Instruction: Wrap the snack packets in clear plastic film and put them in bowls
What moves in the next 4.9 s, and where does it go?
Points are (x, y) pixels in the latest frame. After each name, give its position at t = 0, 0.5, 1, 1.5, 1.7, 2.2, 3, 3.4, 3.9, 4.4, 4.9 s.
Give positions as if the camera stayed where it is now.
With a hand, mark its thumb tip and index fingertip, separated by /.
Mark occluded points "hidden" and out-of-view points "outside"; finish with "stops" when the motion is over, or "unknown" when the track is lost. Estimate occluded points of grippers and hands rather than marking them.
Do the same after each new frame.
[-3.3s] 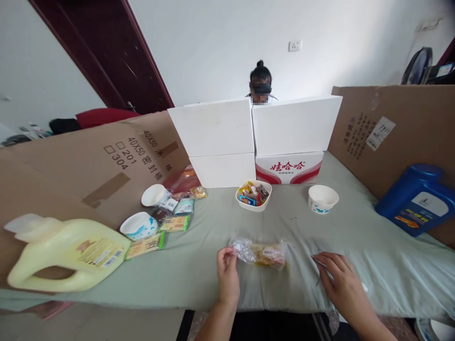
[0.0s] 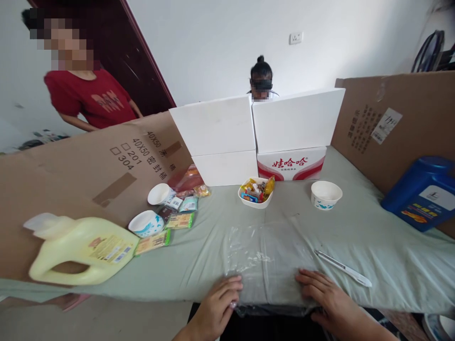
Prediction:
clear plastic film: (269, 267) (270, 256) (273, 255) (272, 255) (264, 257) (272, 259) (272, 250) (271, 249) (268, 250) (271, 263) (271, 249)
left hand: (233, 301)/(241, 304) (237, 244)/(238, 243) (249, 248)/(252, 242) (270, 273)/(271, 247) (252, 264)/(247, 240) (233, 274)/(241, 274) (241, 237)/(237, 238) (268, 261)/(264, 239) (296, 287)/(292, 261) (302, 314)/(308, 311) (266, 239)/(266, 241)
right hand: (314, 313)/(302, 299) (304, 253)/(302, 248) (300, 247)/(300, 239) (279, 265)/(275, 244) (279, 269)/(279, 243) (311, 285)/(303, 280) (306, 245)/(304, 241) (280, 268)/(276, 246) (303, 258)/(300, 256) (291, 268)/(279, 266) (286, 270)/(278, 261)

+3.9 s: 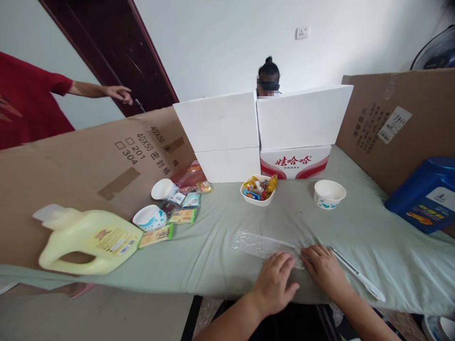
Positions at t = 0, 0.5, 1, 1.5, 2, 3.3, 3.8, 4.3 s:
clear plastic film: (269, 247) (273, 261) (272, 247) (275, 242) (274, 238) (269, 234) (267, 234) (307, 198)
left hand: (296, 284)/(293, 258) (302, 311)/(308, 308) (267, 237)/(267, 239) (272, 233)/(270, 232) (265, 230)/(268, 229) (265, 239)/(269, 232) (265, 238)/(267, 225) (264, 237)/(265, 228)
right hand: (304, 256)/(301, 255) (292, 266)/(280, 264) (287, 267)/(279, 258) (289, 260)/(282, 254) (272, 272)/(265, 257) (272, 228)/(273, 229) (272, 236)/(268, 234) (313, 202)/(307, 202)

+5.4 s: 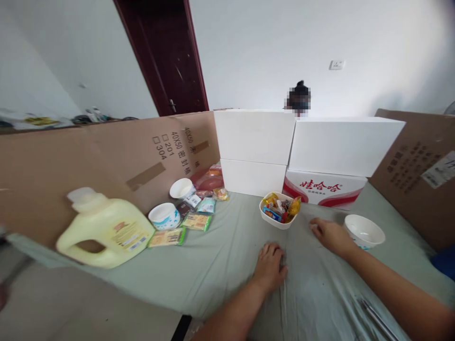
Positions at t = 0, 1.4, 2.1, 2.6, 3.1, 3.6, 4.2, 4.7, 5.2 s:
white utility knife: (380, 322) hidden (368, 321) (306, 312) (348, 315) (382, 338) stops
green-edged cracker packet: (197, 222) (231, 246) (289, 305) (284, 298) (291, 304) (283, 300) (291, 300) (290, 300) (295, 299)
clear plastic film: hidden (230, 247) (294, 308) (284, 300) (290, 305) (267, 295) (311, 304) (292, 340) outside
left hand: (284, 268)/(285, 257) (236, 246)/(231, 239) (295, 331)/(299, 307) (284, 326)/(296, 313) (272, 301)/(271, 293) (255, 290)/(248, 290) (276, 311)/(283, 312) (281, 340)/(288, 338) (287, 319)/(289, 285)
right hand: (312, 226)/(310, 222) (361, 329)/(355, 313) (377, 331)/(365, 315) (310, 317)/(292, 306) (355, 318)/(342, 308) (299, 317)/(291, 300) (354, 321)/(344, 309) (315, 338)/outside (313, 328)/(310, 288)

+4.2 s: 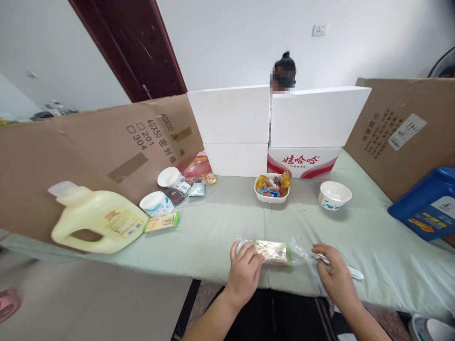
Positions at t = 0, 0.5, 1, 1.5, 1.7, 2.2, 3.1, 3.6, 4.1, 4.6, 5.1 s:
green-edged cracker packet: (272, 251) (272, 253) (276, 252) (274, 250) (273, 250) (258, 233) (276, 181) stops
clear plastic film: (288, 252) (273, 278) (276, 280) (273, 276) (272, 275) (270, 264) (272, 275) (266, 260) (270, 255) (267, 260) (268, 259)
left hand: (259, 261)/(265, 261) (263, 279)/(269, 277) (271, 267)/(272, 243) (263, 262)/(269, 247) (266, 259)/(270, 244) (258, 231)/(257, 217) (282, 235)/(284, 230) (252, 251)/(256, 247) (266, 257)/(263, 233) (264, 231)/(262, 219) (231, 299)/(241, 293)
right hand: (320, 259)/(313, 252) (291, 275)/(289, 282) (291, 269)/(288, 242) (295, 249)/(287, 244) (294, 249)/(287, 244) (293, 249)/(287, 244) (292, 248)/(287, 245) (276, 254)/(269, 250) (274, 257)/(283, 229) (273, 275)/(275, 248) (304, 310)/(297, 310)

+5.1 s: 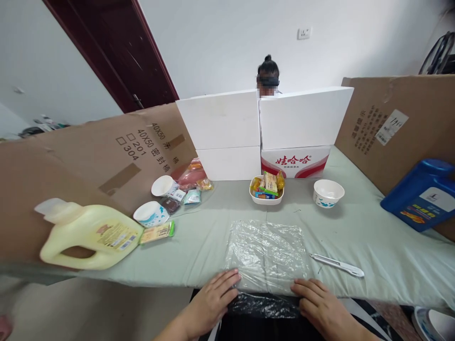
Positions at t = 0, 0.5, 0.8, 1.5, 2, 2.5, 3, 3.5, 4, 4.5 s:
clear plastic film: (266, 262) (264, 254) (266, 252) (273, 253) (265, 253) (266, 251) (264, 239) (260, 238) (265, 240) (276, 257)
left hand: (230, 308)/(240, 300) (233, 246)/(232, 259) (237, 240)/(237, 244) (270, 269)/(276, 249) (256, 264)/(250, 239) (227, 266)/(235, 267) (232, 233)/(235, 231) (279, 256)/(277, 234) (249, 248)/(242, 231) (288, 279)/(294, 285)
right hand: (303, 312)/(297, 313) (297, 251)/(293, 246) (295, 237)/(290, 233) (297, 230)/(293, 227) (276, 259)/(276, 236) (303, 278)/(295, 275) (294, 233)/(295, 235) (293, 232)/(294, 236) (294, 233)/(292, 236) (298, 252)/(287, 249)

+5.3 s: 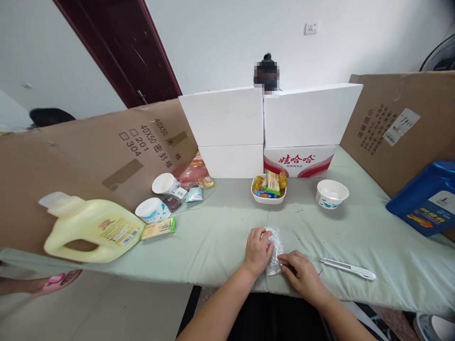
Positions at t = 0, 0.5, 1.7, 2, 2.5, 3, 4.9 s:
clear plastic film: (274, 251) (274, 250) (268, 238) (274, 236) (310, 194) hidden hidden
white paper bowl with blue print: (332, 193) (332, 193) (332, 193) (332, 193) (332, 193) (332, 192) (335, 154)
right hand: (285, 266)/(278, 260) (282, 283)/(273, 271) (272, 229)/(273, 231) (282, 228)/(280, 226) (314, 202)/(308, 200) (317, 196)/(325, 199) unknown

